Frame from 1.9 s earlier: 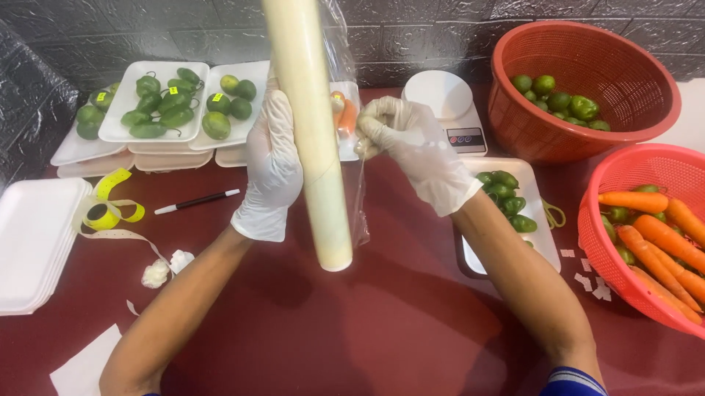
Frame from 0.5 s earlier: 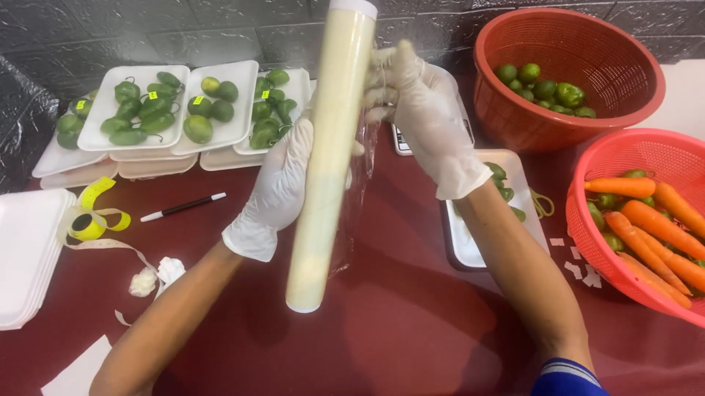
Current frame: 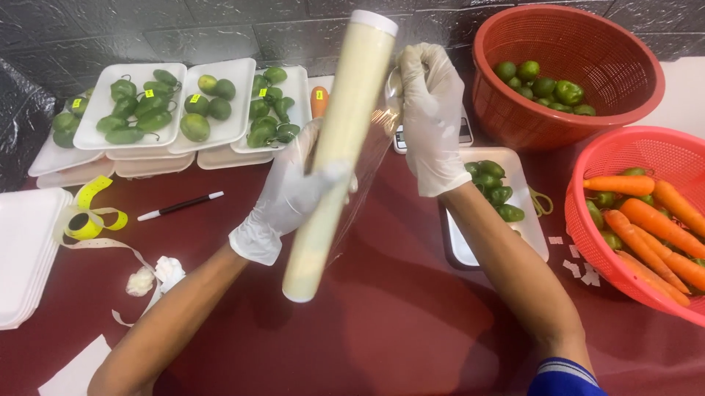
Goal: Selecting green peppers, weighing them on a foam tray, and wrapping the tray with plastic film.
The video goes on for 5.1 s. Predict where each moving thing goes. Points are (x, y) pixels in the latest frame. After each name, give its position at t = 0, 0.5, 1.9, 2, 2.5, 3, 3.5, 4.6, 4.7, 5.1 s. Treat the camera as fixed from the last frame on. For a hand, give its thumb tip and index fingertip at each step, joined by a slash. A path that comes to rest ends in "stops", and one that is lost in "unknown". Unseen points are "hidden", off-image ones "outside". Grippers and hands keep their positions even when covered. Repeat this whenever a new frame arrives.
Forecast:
roll of plastic film: (338, 154) (325, 137) (206, 104) (200, 102) (192, 124) (247, 140) (270, 144) (286, 125) (273, 119) (263, 100)
left hand: (352, 166)/(347, 127) (326, 136)/(341, 128) (202, 59)/(189, 56) (190, 53)/(180, 47) (189, 58)/(206, 95) (243, 94)/(278, 109) (281, 112)/(296, 126) (320, 138)/(295, 104) (293, 113)/(292, 100) (274, 109)/(287, 96)
right hand: (408, 47)/(401, 71) (424, 47)/(417, 63) (294, 196)/(295, 197) (298, 194)/(299, 194) (320, 198)/(310, 202) (346, 89)/(297, 112) (384, 81)/(369, 99) (423, 40)/(419, 71) (427, 39)/(419, 65) (462, 16)/(449, 38)

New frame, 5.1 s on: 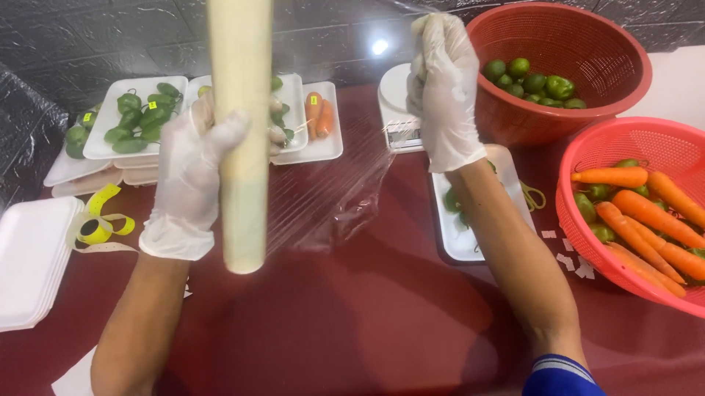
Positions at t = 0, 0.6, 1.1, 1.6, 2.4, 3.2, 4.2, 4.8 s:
roll of plastic film: (242, 105) (226, 151) (180, 163) (265, 245) (267, 257) (270, 259) (263, 260) (263, 260)
left hand: (251, 112)/(268, 100) (219, 114)/(182, 43) (166, 166)/(201, 118) (285, 217)/(275, 216) (277, 230)/(245, 225) (283, 241)/(304, 234) (272, 240)/(293, 231) (276, 239)/(293, 227)
right hand: (431, 19)/(420, 40) (466, 6)/(468, 53) (474, 12)/(483, 77) (411, 132)/(414, 141) (381, 168)/(392, 166) (385, 156)/(390, 165) (373, 266)/(374, 176) (364, 235)/(368, 162)

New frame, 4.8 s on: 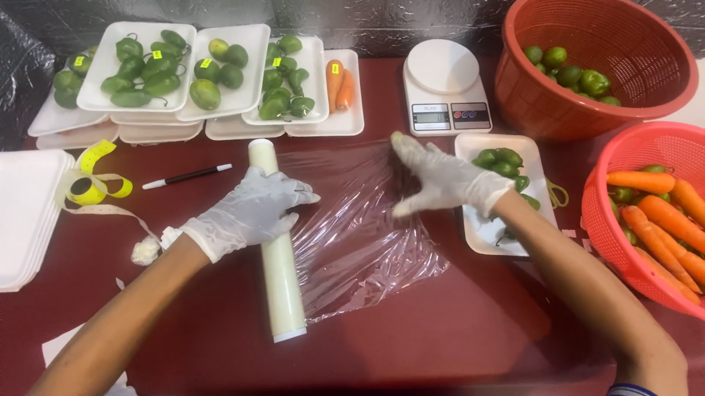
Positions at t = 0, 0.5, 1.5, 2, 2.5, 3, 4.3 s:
foam tray of green peppers: (504, 192) (504, 192) (504, 192) (504, 192) (504, 192) (504, 192) (404, 206)
left hand: (292, 216)/(310, 204) (314, 190)/(330, 180) (394, 141)/(390, 145) (396, 135)/(394, 140) (398, 125)/(402, 121) (450, 150)/(444, 166) (353, 183)/(355, 189)
right hand: (391, 219)/(397, 141) (455, 236)/(431, 211) (420, 333)/(417, 268) (420, 334)/(418, 267) (427, 333)/(428, 266) (532, 233)/(542, 199) (452, 223)/(450, 201)

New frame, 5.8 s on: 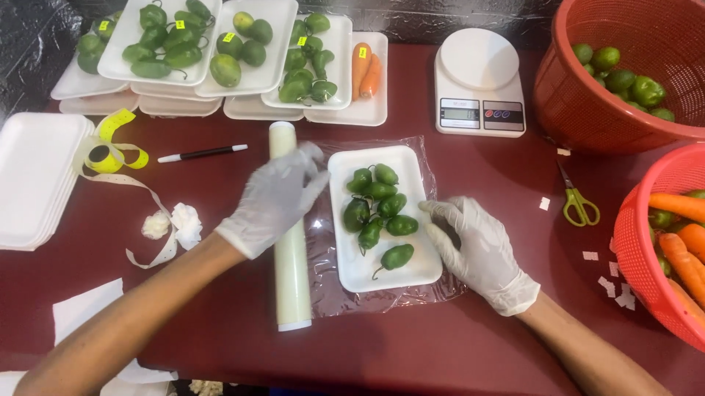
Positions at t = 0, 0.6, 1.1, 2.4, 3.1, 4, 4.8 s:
roll of plastic film: (289, 223) (288, 222) (258, 208) (377, 199) (408, 200) (455, 198) (460, 206)
left hand: (328, 176)/(317, 170) (305, 209)/(272, 195) (257, 188)/(245, 149) (393, 177)/(376, 165) (340, 215)/(337, 175) stops
right hand: (425, 230)/(427, 209) (350, 269)/(339, 201) (348, 263)/(337, 199) (377, 166)/(384, 153) (365, 179)/(399, 157) (426, 156)/(444, 151) (436, 178)/(452, 144)

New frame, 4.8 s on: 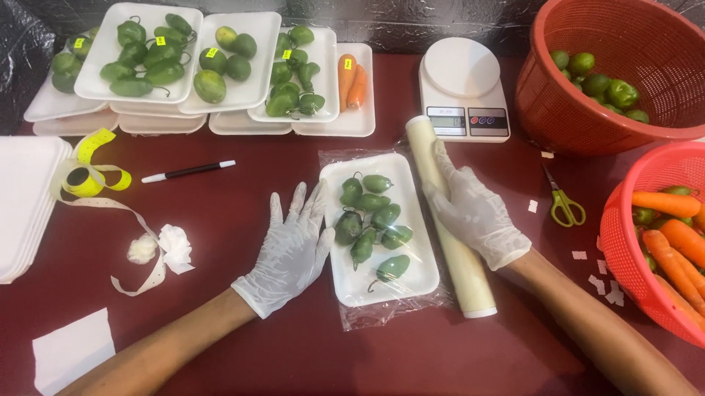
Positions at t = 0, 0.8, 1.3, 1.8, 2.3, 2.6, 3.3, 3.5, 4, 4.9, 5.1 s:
roll of plastic film: (448, 213) (445, 217) (446, 217) (446, 217) (444, 215) (444, 214) (443, 215) (444, 214) (442, 215) (432, 212) (433, 210)
foam tray of green peppers: (378, 228) (378, 228) (378, 228) (378, 228) (378, 228) (378, 228) (378, 228) (378, 228) (378, 228) (353, 236) (352, 237)
left hand: (328, 232)/(327, 190) (350, 184)/(362, 163) (367, 142)/(380, 141) (395, 140)/(408, 141) (393, 289)/(415, 262) (372, 352)/(409, 303) (372, 362)/(399, 307) (413, 363)/(446, 294) (375, 253)/(373, 239) (298, 239)/(301, 247) (300, 239)/(300, 247)
right hand: (425, 188)/(438, 153) (419, 194)/(414, 166) (420, 191)/(413, 169) (427, 196)/(418, 169) (425, 193)/(418, 166) (426, 190)/(415, 161) (427, 189)/(418, 162) (426, 189)/(417, 162) (422, 193)/(415, 166) (407, 194)/(414, 148) (405, 197)/(408, 157)

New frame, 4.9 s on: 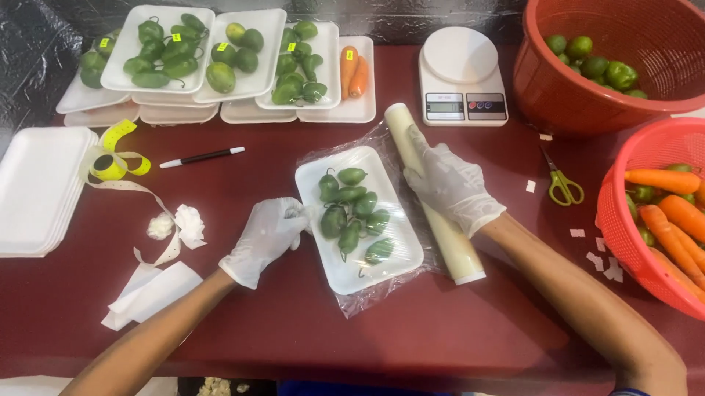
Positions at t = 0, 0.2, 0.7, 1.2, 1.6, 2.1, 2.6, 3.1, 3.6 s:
left hand: (305, 219)/(308, 227) (307, 218)/(307, 227) (307, 217)/(309, 228) (306, 218)/(308, 232) (309, 217)/(307, 233) (328, 176)/(319, 189) (429, 252)/(424, 254) (418, 221)/(409, 218) (397, 161)/(400, 165)
right hand: (408, 174)/(415, 130) (406, 177)/(409, 140) (421, 216)/(442, 152) (417, 209)/(430, 166) (429, 190)/(433, 153) (436, 199)/(428, 163) (434, 201)/(431, 167) (434, 201)/(433, 169) (436, 200)/(436, 171)

